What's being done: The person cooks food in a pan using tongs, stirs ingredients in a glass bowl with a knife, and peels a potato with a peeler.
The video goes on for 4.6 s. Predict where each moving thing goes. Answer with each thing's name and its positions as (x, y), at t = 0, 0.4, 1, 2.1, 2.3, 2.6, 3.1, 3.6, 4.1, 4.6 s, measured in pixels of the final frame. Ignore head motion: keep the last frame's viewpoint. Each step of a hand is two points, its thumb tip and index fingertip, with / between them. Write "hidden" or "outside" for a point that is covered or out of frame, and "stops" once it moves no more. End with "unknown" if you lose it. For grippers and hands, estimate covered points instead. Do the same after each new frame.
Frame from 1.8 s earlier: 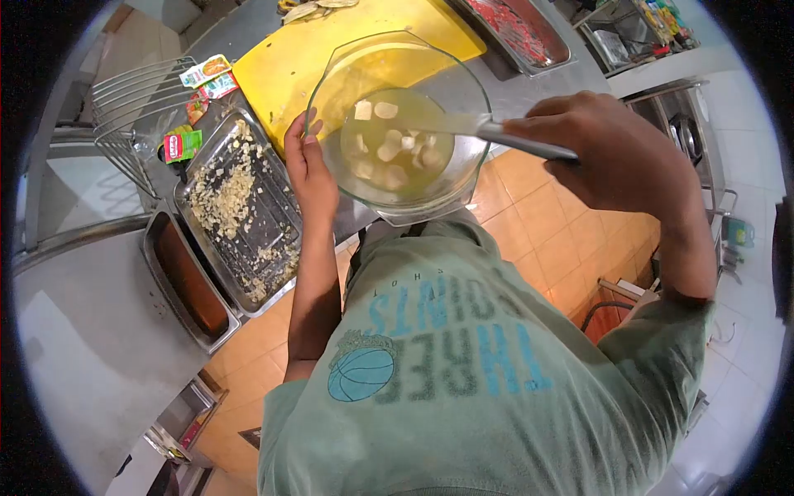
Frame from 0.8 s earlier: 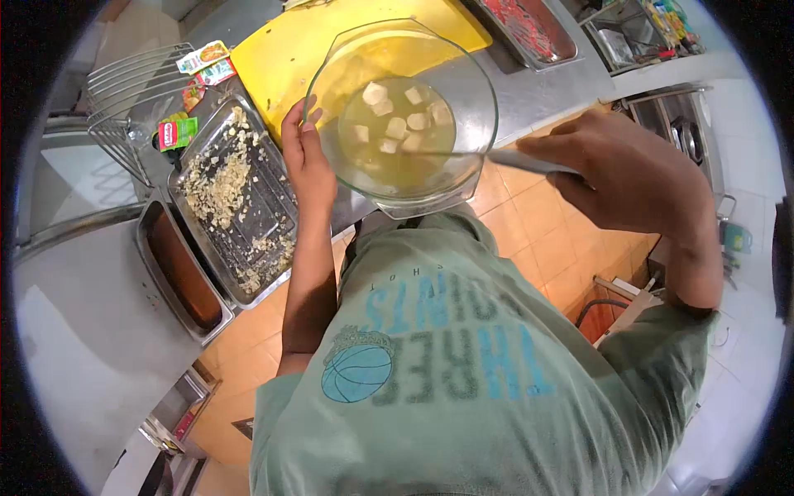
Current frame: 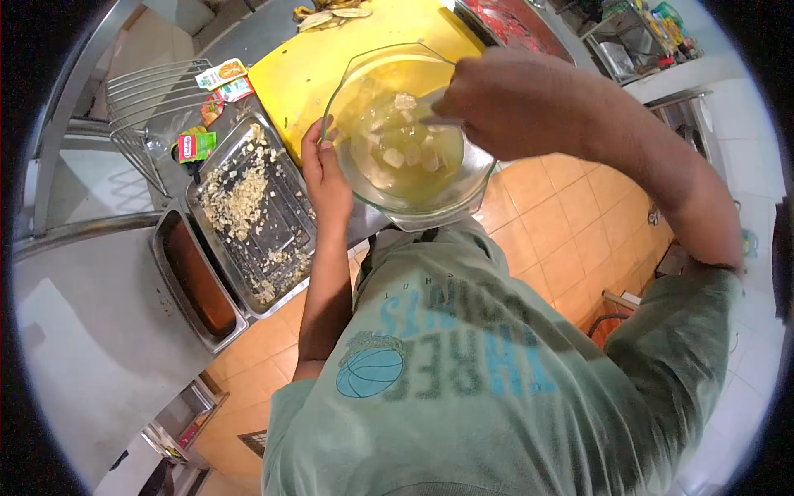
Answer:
steel chef's knife: (419, 122) (450, 102) (431, 108) (424, 121) (466, 163) (436, 115) (445, 115) (440, 129) (439, 140) (579, 175)
left hand: (326, 141)/(322, 120) (327, 143)/(323, 122) (325, 143)/(322, 122) (324, 142)/(323, 123) (324, 142)/(323, 122) (325, 142)/(323, 121) (325, 142)/(322, 121) (324, 141)/(323, 120) (322, 142)/(322, 122) (314, 148)/(303, 135)
right hand: (485, 121)/(474, 121) (513, 97)/(497, 94) (495, 98)/(479, 98) (493, 117)/(469, 112) (532, 145)/(499, 141) (501, 108)/(486, 111) (510, 119)/(486, 116) (507, 125)/(484, 123) (506, 141)/(476, 136) (631, 217)/(620, 191)

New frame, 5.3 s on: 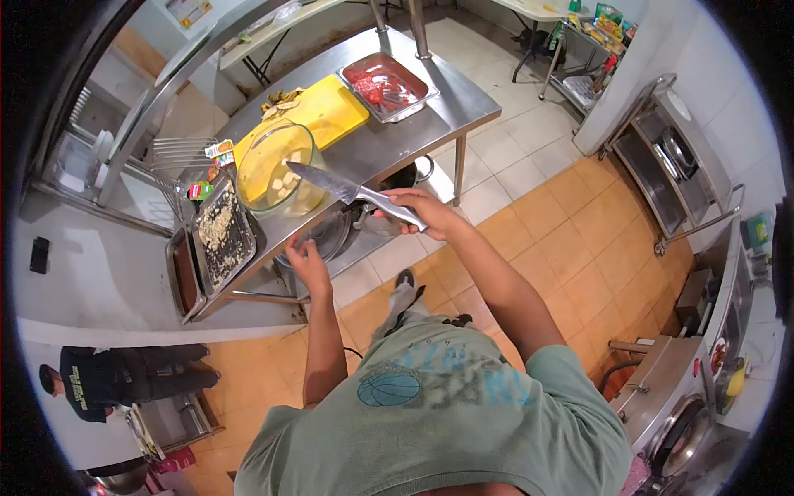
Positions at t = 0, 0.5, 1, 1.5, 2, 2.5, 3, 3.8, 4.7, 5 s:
steel chef's knife: (347, 191) (442, 176) (578, 106) (612, 126) (556, 30) (495, 8) outside outside (279, 18) (271, 27)
left hand: (307, 243)/(294, 234) (398, 214)/(396, 206) (534, 133)/(535, 135) (566, 99)/(564, 103) (515, 73)/(513, 78) (459, 46)/(459, 50) (418, 29)/(417, 32) (309, 33)/(309, 38) (255, 31)/(257, 38) (238, 45)/(239, 48)
right hand: (394, 199)/(380, 195) (494, 194)/(475, 188) (601, 137)/(593, 131) (627, 147)/(620, 145) (578, 45)/(571, 42) (513, 15)/(508, 17) (474, 4)/(473, 6) outside/(351, 2) (285, 18)/(287, 19) (272, 28)/(275, 29)

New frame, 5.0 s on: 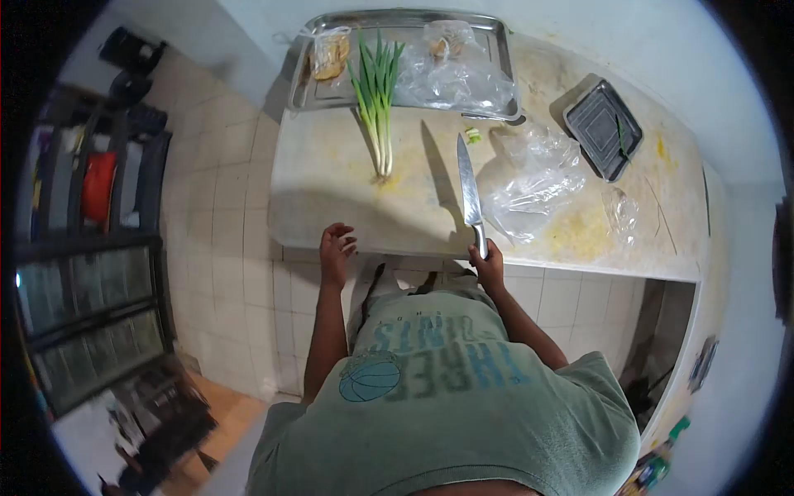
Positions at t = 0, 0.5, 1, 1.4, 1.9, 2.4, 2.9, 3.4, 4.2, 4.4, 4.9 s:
steel chef's knife: (471, 201) (446, 211) (475, 244) (528, 192) (550, 60) (467, 133) (485, 160) (500, 168) (453, 163) (510, 181) (489, 174)
clear plastic bag: (447, 42) (447, 42) (447, 42) (452, 38) (467, 85) (424, 201) (425, 208) (416, 200) (411, 189) (425, 205) (419, 201)
potato: (442, 47) (442, 47) (442, 47) (451, 40) (477, 92) (433, 196) (418, 213) (421, 214) (421, 214) (421, 214) (420, 202)
left hand: (340, 234)/(341, 222) (324, 139)/(327, 139) (421, 84)/(419, 78) (455, 13)/(445, 11) (474, 64)/(478, 61) (410, 199)/(412, 185) (419, 193)/(416, 185) (389, 168)/(392, 162) (411, 223)/(411, 218) (390, 228)/(390, 224) (419, 216)/(432, 208)
right hand: (469, 245)/(472, 248) (428, 254)/(434, 256) (446, 280)/(452, 284) (529, 227)/(533, 228) (529, 98)/(531, 95) (454, 188)/(463, 183) (446, 199)/(455, 197) (469, 218)/(478, 214) (429, 217)/(445, 207) (472, 217)/(479, 215) (451, 213)/(459, 214)

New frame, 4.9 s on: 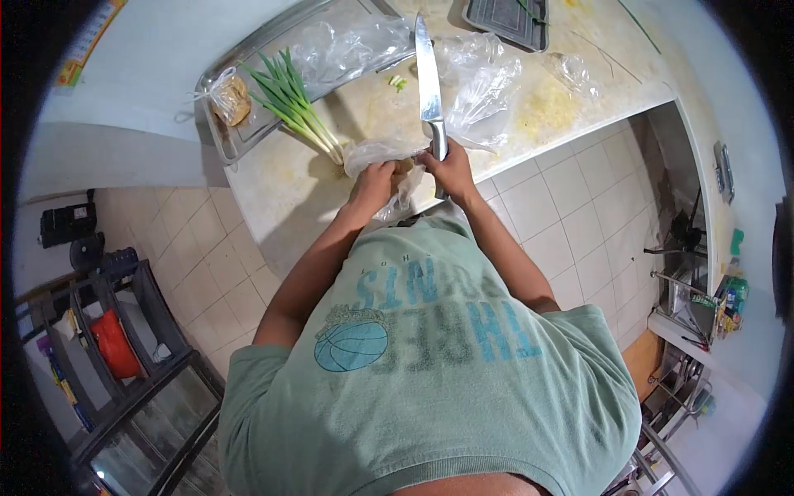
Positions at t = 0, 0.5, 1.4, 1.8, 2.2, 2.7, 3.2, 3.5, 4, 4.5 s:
steel chef's knife: (431, 102) (398, 54) outside (615, 220) (651, 351) (678, 375) (635, 459) (620, 463) hidden hidden
clear plastic bag: (387, 167) (375, 143) (335, 48) (335, 48) hidden hidden hidden hidden hidden hidden
potato: (385, 162) (381, 155) (338, 148) (597, 221) (671, 300) (687, 306) (689, 364) (684, 383) (676, 421) (654, 451)
left hand: (394, 177)/(400, 163) (396, 166)/(391, 151) (329, 142)/(363, 138) (577, 199)/(582, 210) (665, 282)/(660, 292) (685, 295)/(681, 301) (689, 356)/(684, 360) (683, 376)/(679, 379) (674, 416)/(670, 419) (653, 446)/(649, 448)
right hand: (420, 155)/(427, 153) (391, 110)/(400, 103) (364, 24)/(372, 22) (597, 250)/(597, 252) (636, 357)/(631, 361) (670, 377)/(670, 374) (635, 447)/(632, 455) (623, 452)/(620, 459) (625, 454)/(620, 459) (614, 467)/(612, 470)

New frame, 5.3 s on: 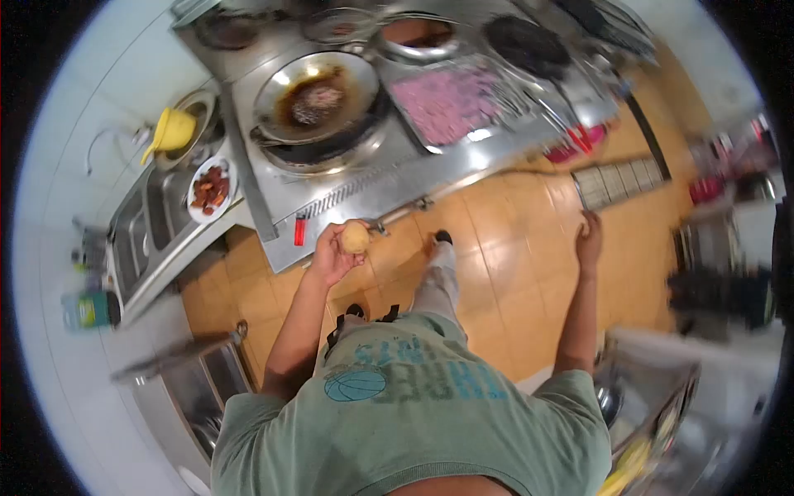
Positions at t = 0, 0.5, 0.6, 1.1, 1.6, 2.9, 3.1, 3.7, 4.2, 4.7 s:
potato: (355, 237) (397, 193) (404, 190) (397, 195) (343, 230) (318, 237) (312, 238) (305, 257) (300, 257) (287, 250)
red-handled metal tongs: (558, 119) (558, 119) (562, 105) (542, 78) (372, 81) (357, 91) (346, 94) (342, 67) (343, 71) (345, 73)
left hand: (342, 225)/(366, 226) (379, 186)/(398, 181) (387, 183)/(404, 178) (379, 192)/(396, 182) (325, 233)/(339, 215) (301, 241)/(314, 223) (295, 243)/(307, 223) (289, 261)/(299, 242) (285, 262)/(295, 243) (272, 253)/(283, 234)
right hand: (587, 225)/(587, 212) (578, 136)/(578, 133) (580, 135)/(580, 130) (568, 107)/(558, 107) (400, 72)/(410, 85) (378, 84)/(386, 97) (361, 90)/(365, 104) (356, 66)/(361, 81) (358, 70)/(364, 83) (359, 72)/(368, 86)

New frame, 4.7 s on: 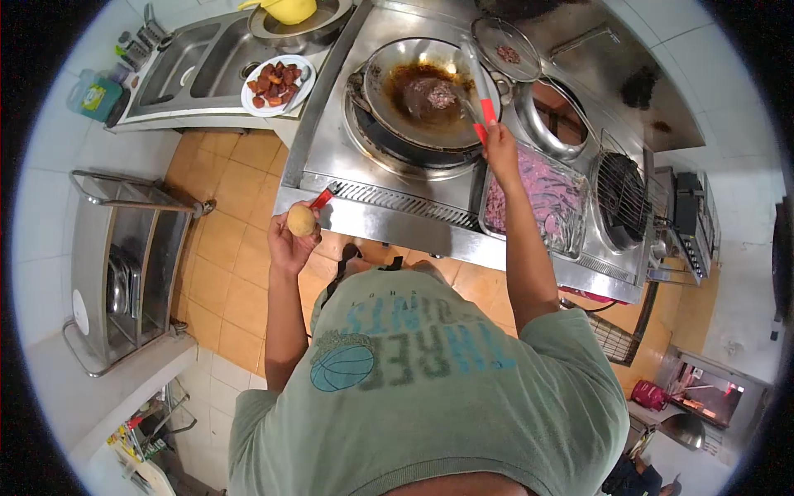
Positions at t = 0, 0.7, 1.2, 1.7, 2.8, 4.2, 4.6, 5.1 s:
potato: (300, 221) (375, 245) (404, 278) (405, 291) (407, 300) (484, 246) (465, 241) (414, 238)
red-handled metal tongs: (479, 105) (481, 118) (486, 129) (490, 129) (518, 178) (595, 292) (598, 282) (597, 275)
left hand: (285, 213)/(307, 204) (357, 240)/(375, 226) (388, 279)/(404, 259) (388, 291)/(403, 272) (393, 299)/(408, 282) (477, 234)/(490, 233) (456, 230)/(470, 228) (398, 229)/(418, 221)
right hand: (492, 120)/(487, 138) (497, 137)/(488, 147) (502, 148)/(494, 157) (503, 146)/(495, 155) (526, 222)/(530, 214) (582, 314)/(590, 310) (583, 302)/(601, 299) (587, 289)/(610, 294)

